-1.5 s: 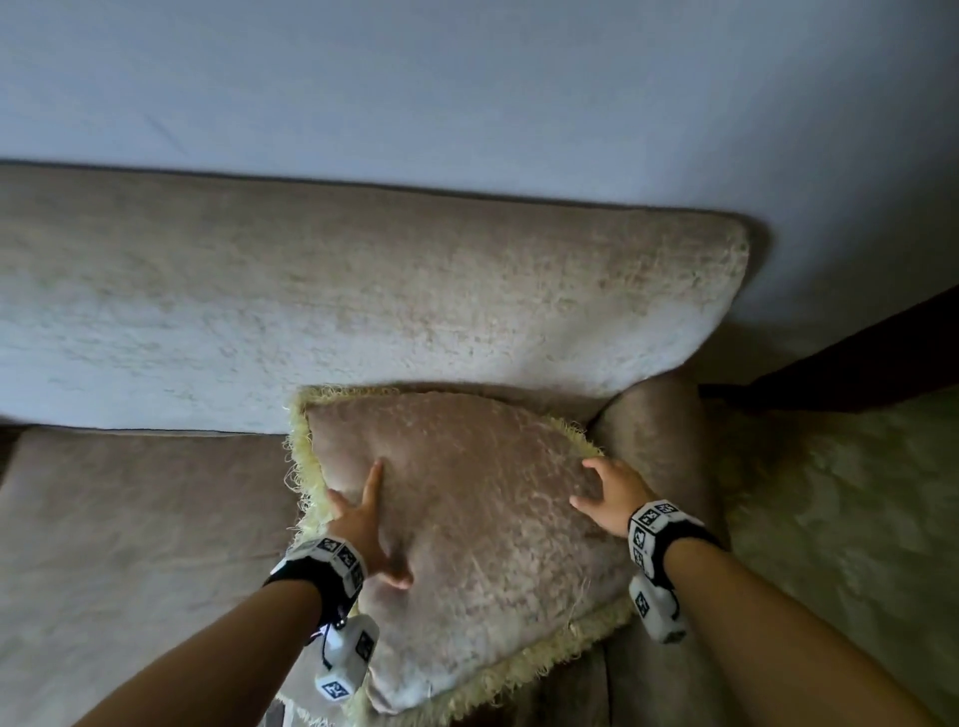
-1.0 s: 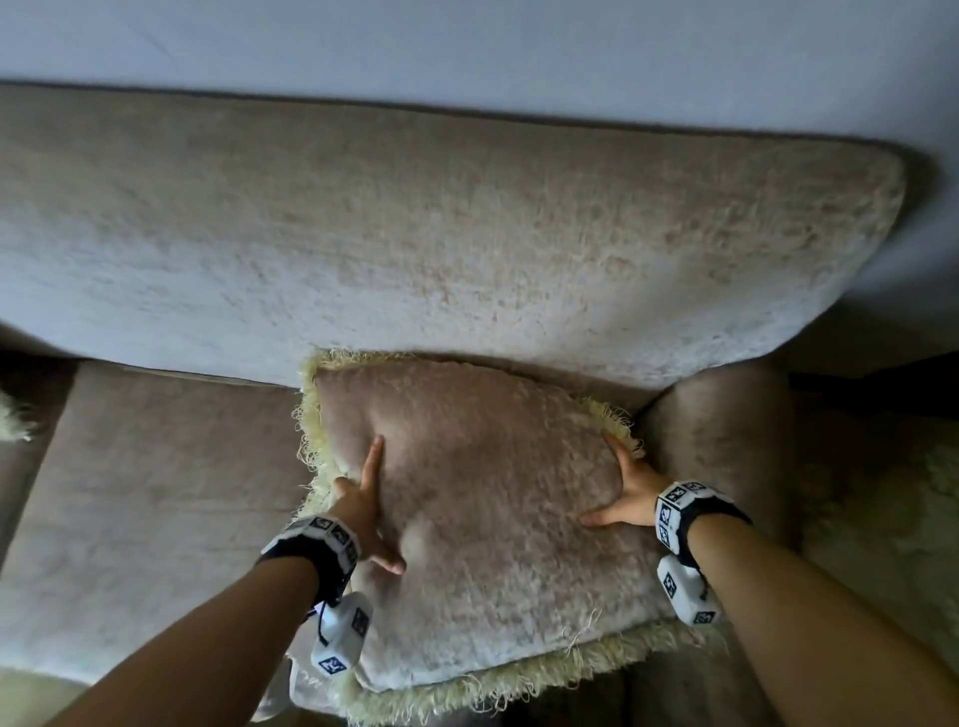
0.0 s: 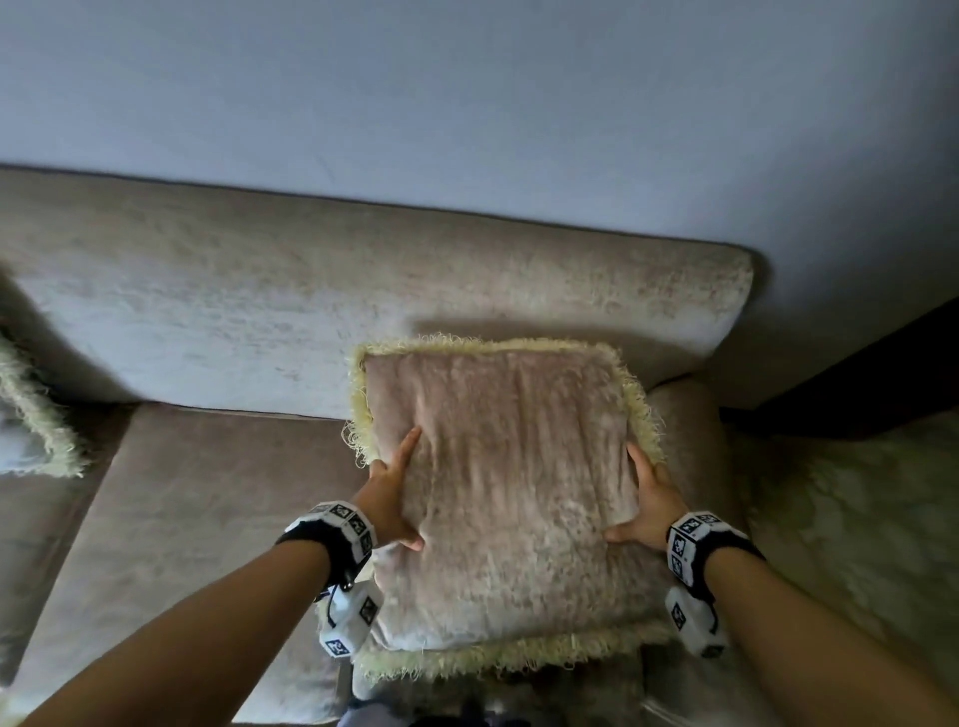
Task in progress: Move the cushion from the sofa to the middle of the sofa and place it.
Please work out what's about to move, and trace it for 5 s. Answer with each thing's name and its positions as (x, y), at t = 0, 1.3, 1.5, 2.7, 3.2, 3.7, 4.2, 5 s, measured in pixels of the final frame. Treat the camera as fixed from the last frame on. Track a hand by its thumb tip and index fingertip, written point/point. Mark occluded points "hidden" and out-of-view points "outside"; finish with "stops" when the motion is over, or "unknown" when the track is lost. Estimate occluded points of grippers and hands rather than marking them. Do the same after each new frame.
beige velvet cushion with yellow fringe: (506, 502) (257, 411) (246, 375) (277, 413) (285, 426) (278, 386) (281, 391) (275, 386)
left hand: (428, 553)/(420, 423) outside outside (94, 368)/(72, 301) (104, 358)/(106, 336) (49, 319)/(56, 298) (74, 359)/(82, 304) (102, 361)/(107, 302)
right hand: (602, 538)/(629, 440) (235, 457)/(263, 348) (199, 418)/(235, 317) (246, 368)/(277, 310) (258, 362)/(267, 353) (252, 337)/(249, 335) (239, 378)/(247, 322) (265, 382)/(276, 313)

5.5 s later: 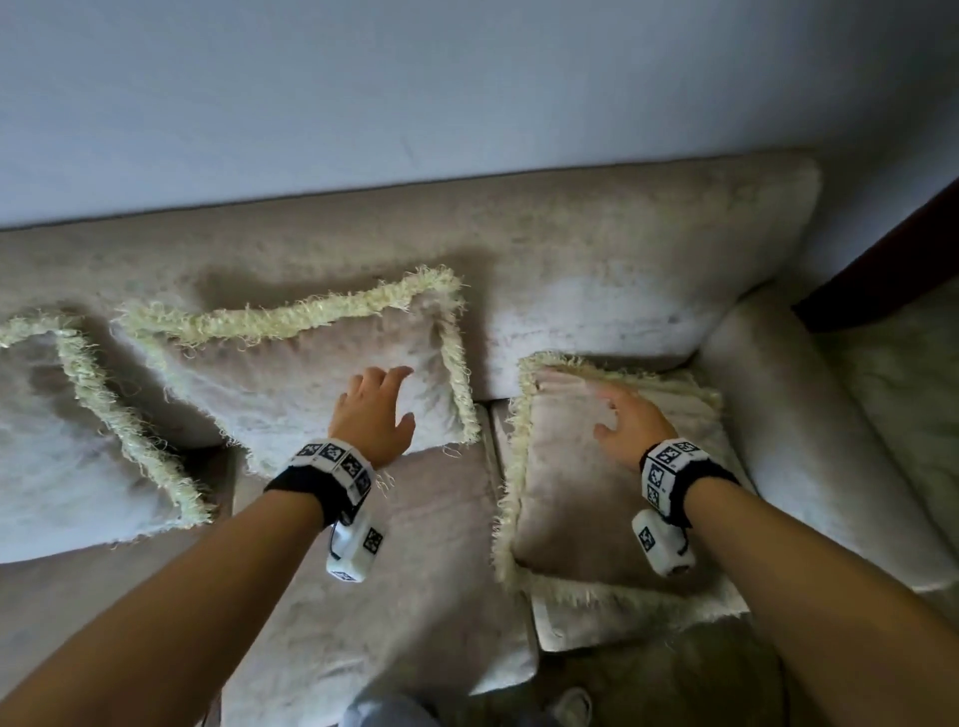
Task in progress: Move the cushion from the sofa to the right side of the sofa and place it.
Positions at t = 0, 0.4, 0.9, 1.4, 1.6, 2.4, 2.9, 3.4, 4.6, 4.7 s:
beige velvet cushion with yellow fringe: (614, 487) (614, 487) (614, 487) (628, 478) (626, 478) (675, 374) (639, 346) (650, 342) (649, 326) (647, 324)
left hand: (411, 414)/(404, 371) (547, 486)/(533, 448) (575, 484)/(557, 456) (573, 473)/(533, 427) (582, 475)/(533, 423) (608, 402)/(572, 357) (574, 395)/(538, 370) (580, 381)/(536, 353) (574, 405)/(537, 385) (581, 415)/(539, 397)
right hand: (592, 426)/(595, 393) (735, 493)/(736, 471) (756, 510)/(752, 490) (692, 468)/(716, 439) (687, 473)/(714, 444) (753, 379)/(766, 338) (717, 363)/(740, 318) (724, 358)/(752, 309) (642, 333)/(646, 285) (635, 331)/(647, 287)

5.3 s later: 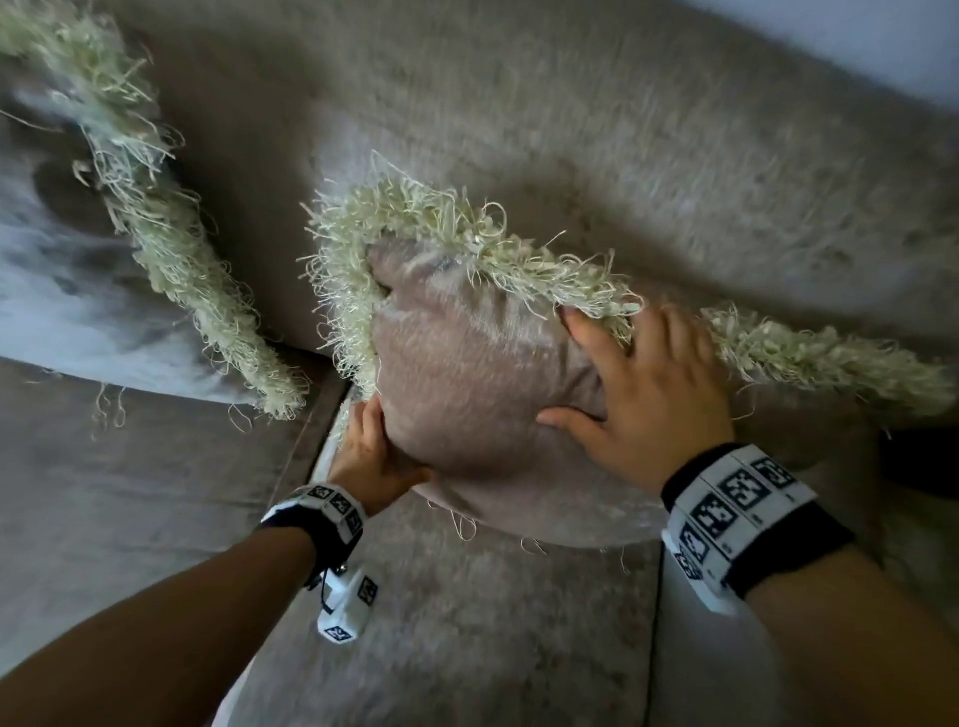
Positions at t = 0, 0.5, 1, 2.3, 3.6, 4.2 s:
beige velvet cushion with yellow fringe: (562, 397) (573, 422) (586, 397) (580, 407) (605, 409) (555, 416)
left hand: (436, 473)/(386, 400) (431, 472)/(427, 421) (432, 386)/(480, 308) (441, 382)/(509, 318) (453, 452)/(494, 342) (260, 576)/(293, 427)
right hand: (543, 409)/(581, 314) (683, 447)/(699, 403) (779, 432)/(813, 420) (759, 483)/(760, 437) (794, 556)/(852, 448) outside

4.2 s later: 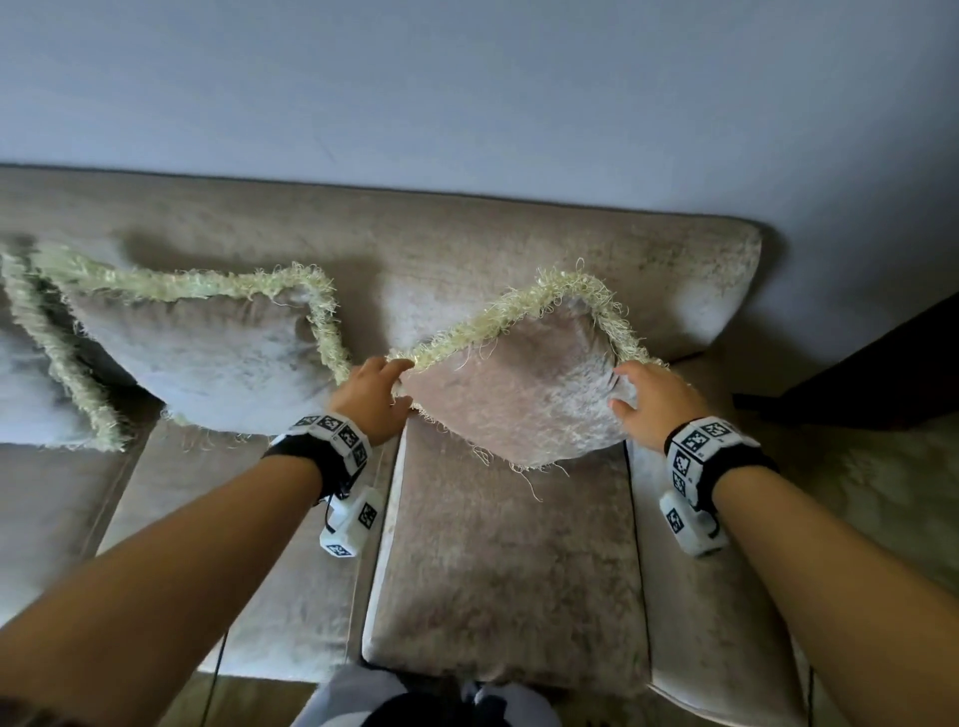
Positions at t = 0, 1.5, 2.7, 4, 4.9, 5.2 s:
beige velvet cushion with yellow fringe: (207, 352) (207, 352) (216, 332) (234, 328) (230, 322) (224, 319)
left hand: (411, 397)/(410, 364) (73, 394)/(80, 372) (160, 376)/(157, 347) (163, 350)/(174, 284) (149, 339)/(155, 284) (134, 339)/(142, 277)
right hand: (613, 400)/(614, 370) (161, 337)/(159, 299) (240, 331)/(232, 308) (258, 362)/(294, 319) (248, 352)/(295, 324) (247, 352)/(285, 309)

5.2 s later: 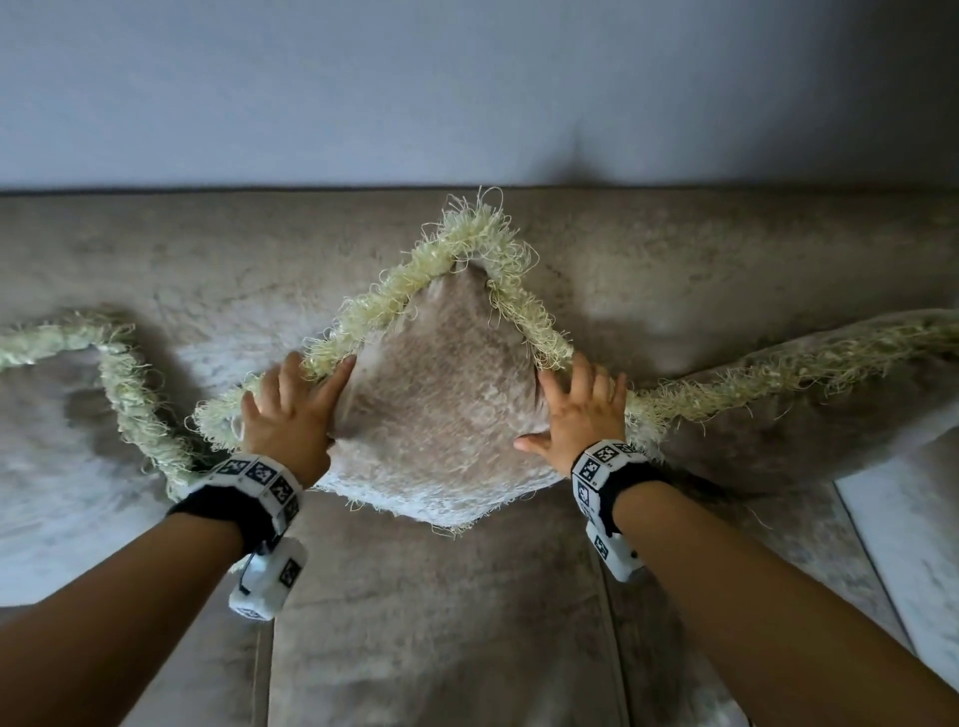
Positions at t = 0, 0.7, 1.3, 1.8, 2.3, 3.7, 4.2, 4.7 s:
beige velvet cushion with yellow fringe: (437, 390) (445, 414) stops
beige velvet cushion with yellow fringe: (67, 465) (67, 465) (67, 465) (67, 465) (67, 465) (57, 471) (60, 486) outside
left hand: (332, 442)/(345, 354) (267, 495)/(263, 454) outside unknown
right hand: (514, 439)/(545, 369) (625, 512)/(626, 453) outside/(358, 639) outside outside outside outside outside

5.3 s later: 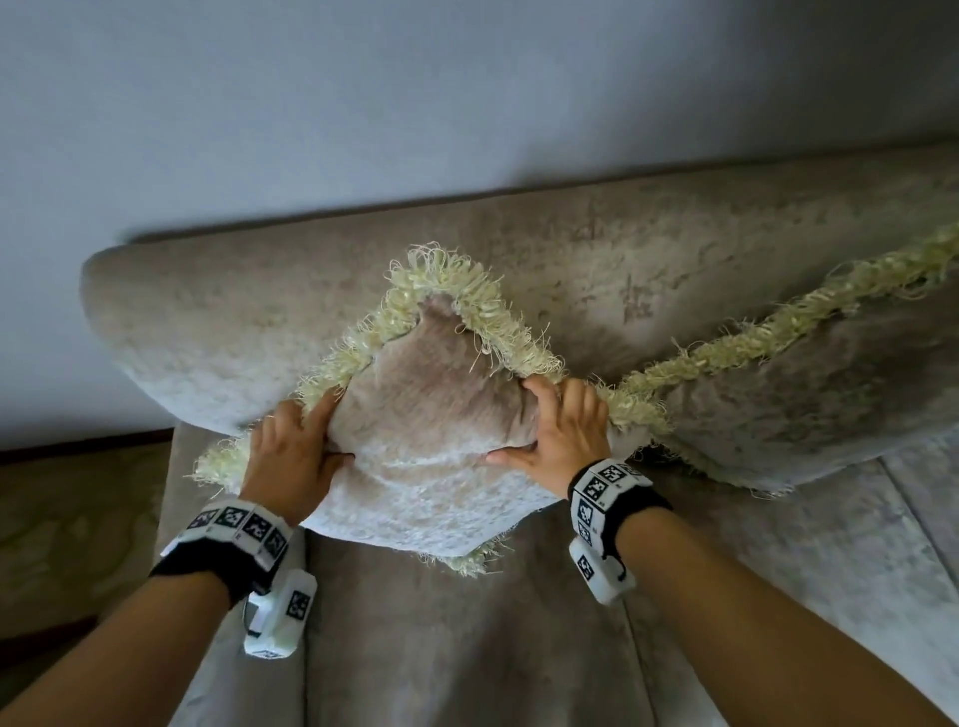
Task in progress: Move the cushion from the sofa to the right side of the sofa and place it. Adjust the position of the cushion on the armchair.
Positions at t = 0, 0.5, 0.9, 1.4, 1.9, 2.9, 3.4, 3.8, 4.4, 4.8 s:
beige velvet cushion with yellow fringe: (427, 427) (425, 413) (414, 426) (399, 427) (392, 441) (412, 484) (412, 484) (412, 484) hidden hidden
left hand: (356, 457)/(334, 393) (372, 476)/(346, 374) (359, 468)/(331, 382) (347, 474)/(307, 399) (316, 490)/(293, 405) (162, 603)/(158, 532) unknown
right hand: (484, 454)/(531, 385) (478, 458)/(505, 367) (468, 465)/(498, 376) (451, 471)/(478, 376) (463, 473)/(475, 378) (508, 640)/(520, 529) outside unknown

